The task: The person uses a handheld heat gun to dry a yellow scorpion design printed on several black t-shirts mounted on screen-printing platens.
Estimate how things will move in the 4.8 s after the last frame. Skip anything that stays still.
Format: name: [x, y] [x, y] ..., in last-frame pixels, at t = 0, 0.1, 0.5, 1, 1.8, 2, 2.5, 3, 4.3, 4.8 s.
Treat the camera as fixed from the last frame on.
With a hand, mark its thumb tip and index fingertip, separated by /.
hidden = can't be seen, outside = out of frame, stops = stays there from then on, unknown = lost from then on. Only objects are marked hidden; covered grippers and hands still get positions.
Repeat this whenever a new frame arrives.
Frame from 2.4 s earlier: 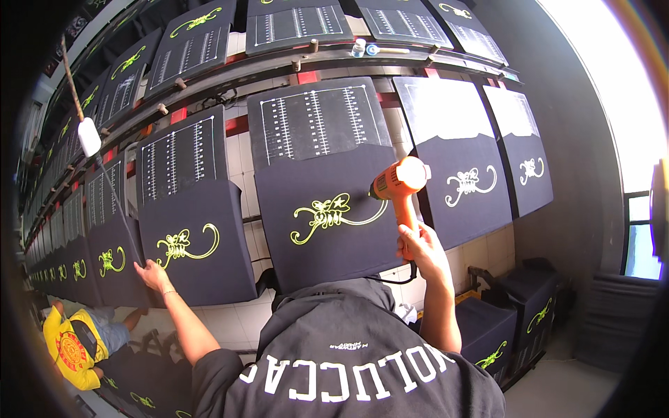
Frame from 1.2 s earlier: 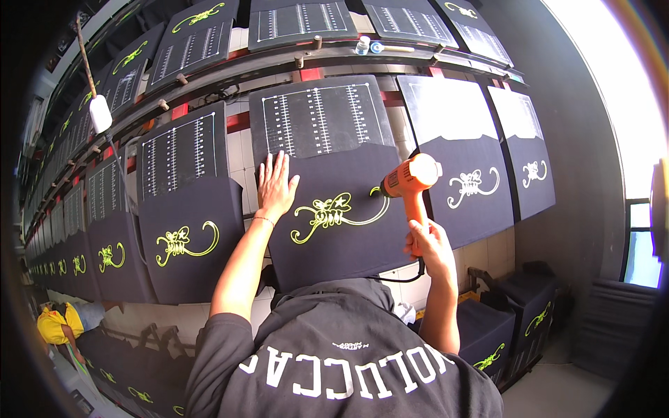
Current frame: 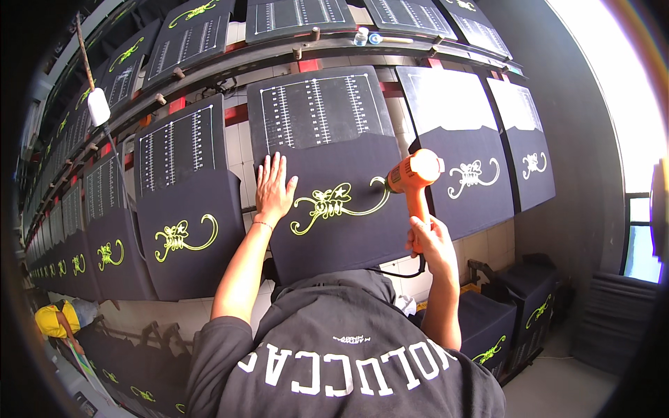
orange heat gun: [415, 179] [417, 181] [416, 185] [424, 197] [414, 208] [410, 211] [400, 211] [397, 213] [367, 206] [366, 190]
left hand: [294, 178]/[281, 156] [293, 178]/[281, 157] [294, 182]/[283, 162] [290, 193]/[279, 174] [294, 186]/[285, 166] unknown
right hand: [414, 217]/[413, 226] [416, 219]/[415, 229] [416, 224]/[414, 229] [425, 234]/[422, 244] [413, 246]/[410, 256] [410, 250]/[406, 261] [399, 252]/[398, 264] [395, 255]/[394, 263] [371, 252]/[371, 256] [368, 234]/[370, 240]

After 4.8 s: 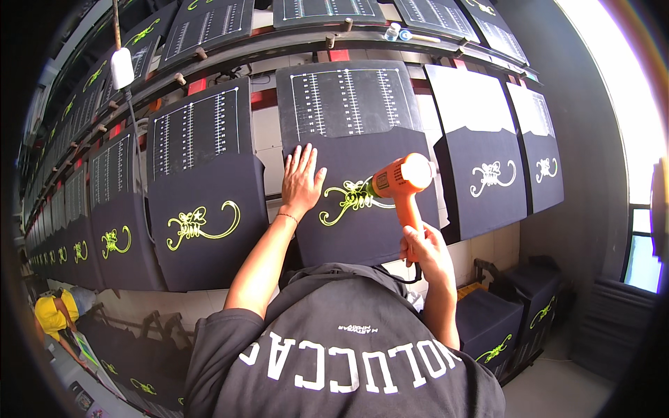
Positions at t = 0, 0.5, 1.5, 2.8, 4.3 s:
orange heat gun: [403, 183] [411, 185] [401, 170] [385, 183] [383, 182]
right hand: [404, 227]/[404, 232] [412, 228]/[410, 234] [403, 213]/[402, 221] [386, 225]/[386, 234] [380, 225]/[382, 232]

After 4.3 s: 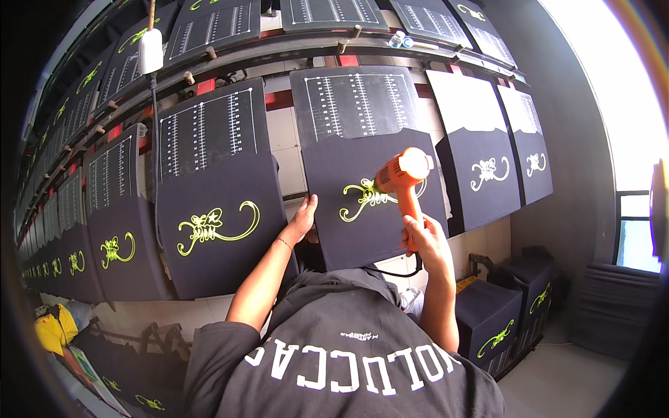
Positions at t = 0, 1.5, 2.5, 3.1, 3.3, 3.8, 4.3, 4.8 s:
orange heat gun: [405, 178] [409, 199] [401, 192] [393, 196] [398, 196] [406, 200] [393, 184] [376, 181]
left hand: [315, 194]/[317, 189] [313, 192]/[324, 190] [312, 206]/[304, 187] stops
right hand: [405, 216]/[404, 224] [408, 239]/[405, 245] [398, 232]/[393, 238] [388, 239]/[385, 244] [394, 238]/[390, 244] [401, 240]/[397, 249] [391, 224]/[388, 233] [379, 222]/[378, 231]

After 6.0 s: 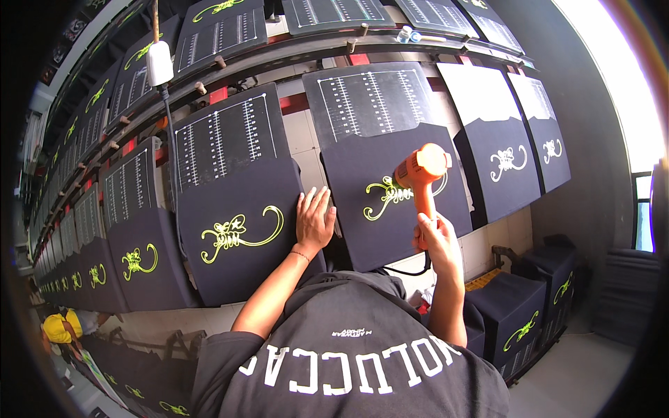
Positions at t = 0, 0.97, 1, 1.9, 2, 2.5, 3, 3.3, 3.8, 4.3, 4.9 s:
orange heat gun: [421, 175] [428, 194] [426, 194] [414, 198] [414, 200] [407, 209] [401, 215] [397, 218] [392, 214] [387, 207] [392, 208]
right hand: [419, 213]/[419, 222] [429, 234]/[426, 245] [428, 235]/[425, 246] [416, 238]/[415, 248] [414, 241]/[412, 251] [408, 250]/[406, 256] [400, 256]/[398, 265] [396, 260]/[396, 269] [391, 257]/[390, 265] [386, 250]/[387, 256] [391, 251]/[392, 259]

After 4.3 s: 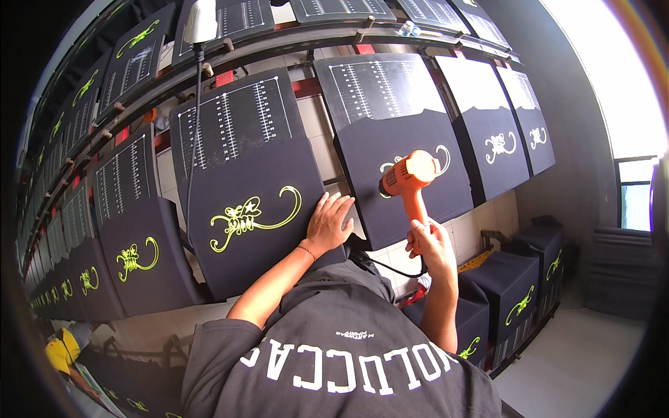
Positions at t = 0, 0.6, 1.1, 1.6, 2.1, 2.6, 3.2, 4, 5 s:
orange heat gun: [410, 181] [414, 182] [418, 189] [332, 201] [286, 183] [293, 183] [295, 187] [304, 183] [310, 190]
white socket with black power cord: [201, 21] [201, 21] [192, 38] hidden hidden [72, 182] [58, 175] stops
right hand: [412, 220]/[411, 227] [416, 221]/[414, 230] [421, 227]/[416, 233] [350, 243]/[346, 246] [291, 227]/[298, 231] [296, 230]/[302, 236] [299, 235]/[305, 239] [304, 230]/[310, 236] [309, 236]/[315, 244]

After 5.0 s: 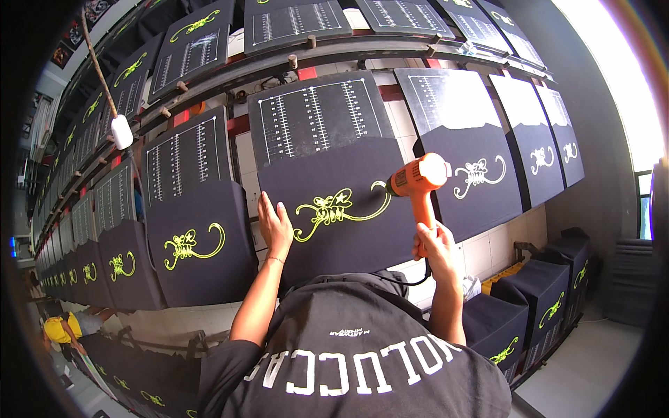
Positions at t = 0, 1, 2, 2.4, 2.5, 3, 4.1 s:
orange heat gun: [419, 182] [421, 191] [412, 203] [408, 206] [403, 209] [401, 215] [384, 215]
left hand: [279, 204]/[263, 192] [278, 203]/[263, 192] [272, 214]/[271, 215] [274, 212]/[280, 214] [276, 212]/[282, 213] [278, 213]/[283, 210] [277, 213]/[290, 211]
right hand: [418, 223]/[419, 231] [420, 232]/[420, 238] [411, 244]/[412, 252] [405, 247]/[405, 255] [404, 249]/[405, 256] [401, 254]/[400, 264] [383, 259]/[383, 261]

